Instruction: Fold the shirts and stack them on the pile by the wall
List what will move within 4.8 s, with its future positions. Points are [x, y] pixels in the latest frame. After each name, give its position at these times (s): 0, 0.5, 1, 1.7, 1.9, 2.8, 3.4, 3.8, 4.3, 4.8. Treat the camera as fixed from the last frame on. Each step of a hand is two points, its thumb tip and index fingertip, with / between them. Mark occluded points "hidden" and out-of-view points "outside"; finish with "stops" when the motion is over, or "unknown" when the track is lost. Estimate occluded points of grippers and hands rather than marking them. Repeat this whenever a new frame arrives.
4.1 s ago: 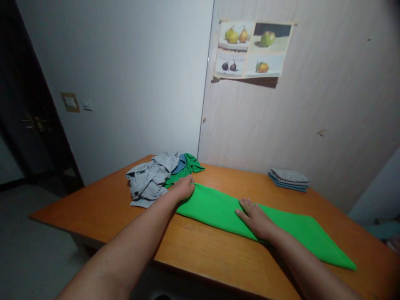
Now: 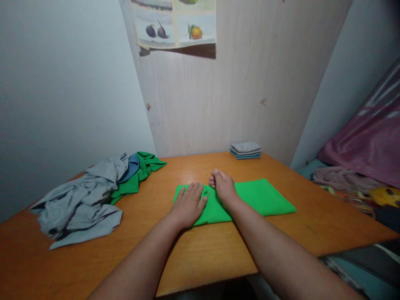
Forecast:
bright green shirt: [236, 201] [231, 203] [224, 201] [227, 200] [226, 200] [214, 201] [212, 202] [212, 202] [216, 200] [215, 201]
right hand: [215, 169]/[210, 177] [213, 177]/[212, 180] [234, 179]/[237, 174] [264, 192]/[269, 191] [263, 188]/[265, 188] [220, 188]/[225, 186] [215, 197]/[218, 185] [214, 198]/[216, 185] [244, 188]/[247, 193] [245, 202]/[254, 206]

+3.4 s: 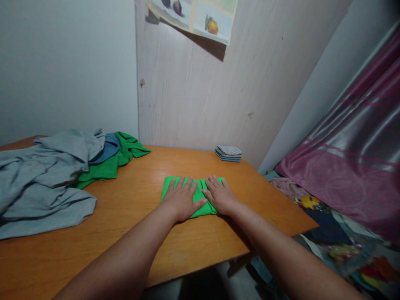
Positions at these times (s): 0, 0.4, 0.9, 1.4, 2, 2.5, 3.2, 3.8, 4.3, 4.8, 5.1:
bright green shirt: [198, 196] [198, 196] [203, 195] [203, 195] [186, 191] [182, 189] [193, 198] [200, 195] stops
right hand: [203, 191]/[205, 181] [201, 192]/[203, 181] [229, 186]/[230, 191] [229, 198]/[236, 202] [191, 190]/[192, 185] [172, 216]/[169, 209] [218, 201]/[211, 190] [206, 228]/[202, 220] [206, 226]/[203, 221] [221, 212]/[212, 207] [220, 212]/[208, 198]

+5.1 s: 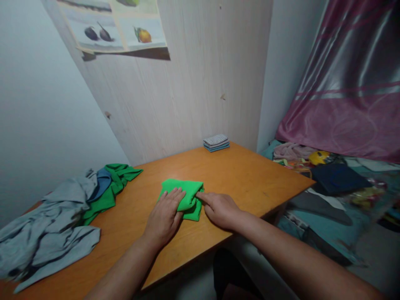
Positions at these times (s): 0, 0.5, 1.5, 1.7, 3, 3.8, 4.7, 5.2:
bright green shirt: [184, 197] [185, 196] [181, 197] [179, 198] [188, 206] [188, 207] [188, 207] [194, 204]
left hand: [181, 210]/[186, 193] [181, 215]/[190, 198] [172, 213]/[181, 212] [152, 200]/[158, 198] [165, 200]/[166, 201] [170, 196]/[173, 192] [166, 191]/[169, 187] [186, 191]/[182, 184]
right hand: [207, 205]/[195, 196] [203, 196]/[202, 196] [172, 193]/[183, 182] [172, 197]/[184, 182] [176, 195]/[179, 187] [171, 200]/[172, 190] [167, 204]/[169, 192] [188, 184]/[190, 179]

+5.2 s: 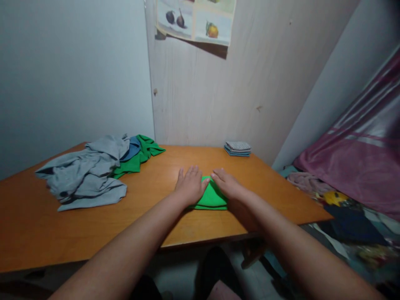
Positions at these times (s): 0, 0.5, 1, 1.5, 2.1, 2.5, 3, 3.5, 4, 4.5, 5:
bright green shirt: [210, 194] [208, 195] [207, 192] [206, 190] [213, 179] [218, 200] [218, 198] [220, 199] [222, 200] stops
left hand: [209, 180]/[203, 173] [206, 186]/[199, 176] [206, 185]/[202, 175] [223, 212]/[219, 188] [212, 187]/[213, 174] [220, 185]/[215, 178] [216, 196]/[204, 173] [214, 196]/[209, 173] [215, 197]/[214, 193] [214, 198]/[213, 193] [214, 197]/[210, 192]

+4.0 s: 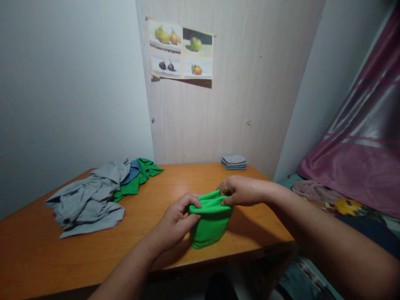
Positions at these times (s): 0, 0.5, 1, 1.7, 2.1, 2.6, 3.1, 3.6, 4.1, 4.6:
bright green shirt: [210, 218] [210, 220] [209, 221] [209, 222] [210, 224] [209, 224] [211, 223] [213, 171] [208, 201] [209, 210]
left hand: [201, 215]/[201, 211] [201, 216]/[199, 212] [200, 216]/[197, 211] [198, 214]/[199, 201] [197, 214]/[197, 203] [196, 216]/[199, 203] [210, 212]/[206, 207] [204, 166]/[203, 163] [198, 197]/[200, 198] [197, 201]/[197, 197]
right hand: [227, 205]/[227, 207] [226, 205]/[228, 206] [225, 218]/[220, 207] [234, 211]/[225, 199] [233, 214]/[232, 212] [223, 212]/[218, 205] [223, 204]/[219, 191] [217, 206]/[217, 194] [214, 204]/[211, 198] [218, 211]/[216, 204]

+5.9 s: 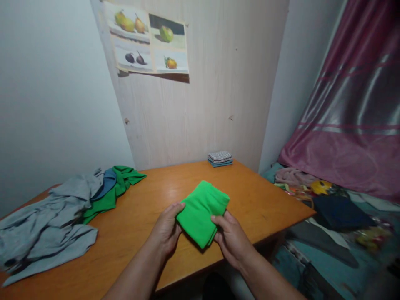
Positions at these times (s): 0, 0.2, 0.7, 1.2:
bright green shirt: [203, 213] [200, 221] [195, 232] [217, 180]
left hand: [188, 204]/[189, 202] [191, 208]/[196, 202] [192, 205]/[199, 200] [197, 193]/[194, 195]
right hand: [211, 217]/[210, 206] [210, 226]/[206, 209] [207, 240]/[198, 218] [226, 181]/[221, 177]

